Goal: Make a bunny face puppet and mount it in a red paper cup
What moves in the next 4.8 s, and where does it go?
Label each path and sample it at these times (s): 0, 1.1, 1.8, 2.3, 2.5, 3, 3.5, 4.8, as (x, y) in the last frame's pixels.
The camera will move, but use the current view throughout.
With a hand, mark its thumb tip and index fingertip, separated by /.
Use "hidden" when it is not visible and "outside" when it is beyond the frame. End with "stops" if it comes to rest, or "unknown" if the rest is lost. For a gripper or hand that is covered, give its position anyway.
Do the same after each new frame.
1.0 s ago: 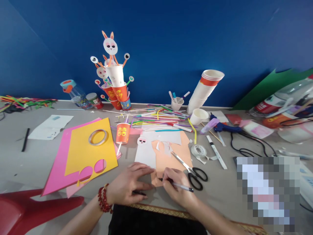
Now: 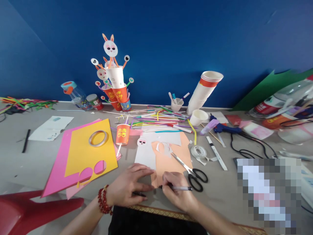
right hand: (166, 184)/(169, 189) (168, 177)/(170, 182) (168, 177)/(171, 183) (168, 178)/(170, 184) (168, 179)/(170, 184) (169, 183)/(171, 187) (170, 184)/(173, 189) (168, 176)/(171, 183)

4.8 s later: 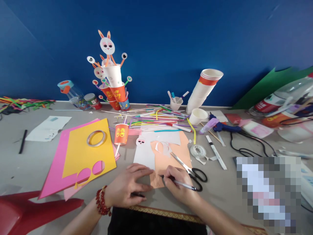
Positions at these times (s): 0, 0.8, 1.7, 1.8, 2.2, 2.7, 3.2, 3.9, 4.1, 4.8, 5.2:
black pen: (179, 183) (180, 184) (180, 186) (180, 186) (181, 186) (184, 182) (186, 184) (182, 200) (181, 194) (169, 149) (163, 141)
black pen cap: (138, 195) (138, 194) (139, 194) (139, 194) (139, 194) (138, 193) (143, 183) (154, 193) (155, 195) (161, 151) (157, 142)
red marker cap: (175, 126) (175, 126) (175, 126) (175, 126) (175, 126) (175, 126) (175, 126) (175, 126) (175, 126) (175, 126) (170, 131)
right hand: (167, 176)/(170, 183) (169, 179)/(172, 185) (169, 184)/(173, 188) (169, 184)/(173, 188) (169, 183)/(173, 188) (172, 179)/(174, 185) (171, 180)/(173, 185) (165, 200)/(163, 197) (176, 192)/(167, 195) (181, 148)/(169, 142) (180, 127)/(179, 127)

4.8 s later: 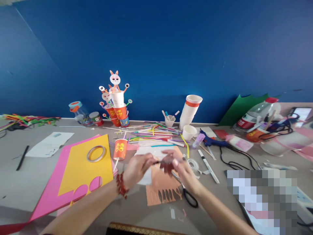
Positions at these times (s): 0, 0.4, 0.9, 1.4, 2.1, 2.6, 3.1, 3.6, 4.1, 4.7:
black pen: (164, 162) (159, 155) (154, 148) (150, 142) stops
black pen cap: (156, 163) (152, 155) (148, 148) (145, 142) stops
white marker with red end: (176, 143) (173, 148) (168, 155) (182, 186) (172, 198) (168, 199) (167, 199) (166, 199) (167, 200) (167, 201)
red marker cap: (170, 141) (165, 145) (158, 151) hidden hidden hidden hidden hidden hidden hidden
left hand: (154, 158)/(151, 166) (154, 142)/(150, 141) (159, 152)/(157, 151) (166, 194)/(159, 194) (143, 198)/(148, 198) (145, 201)/(151, 202) stops
right hand: (173, 160)/(164, 155) (174, 142)/(174, 142) (172, 154)/(171, 156) (162, 183)/(165, 191) (162, 198)/(163, 203) (158, 196)/(161, 202) (158, 196)/(160, 202) (158, 195)/(160, 201) (158, 197)/(161, 203) (161, 199)/(163, 205)

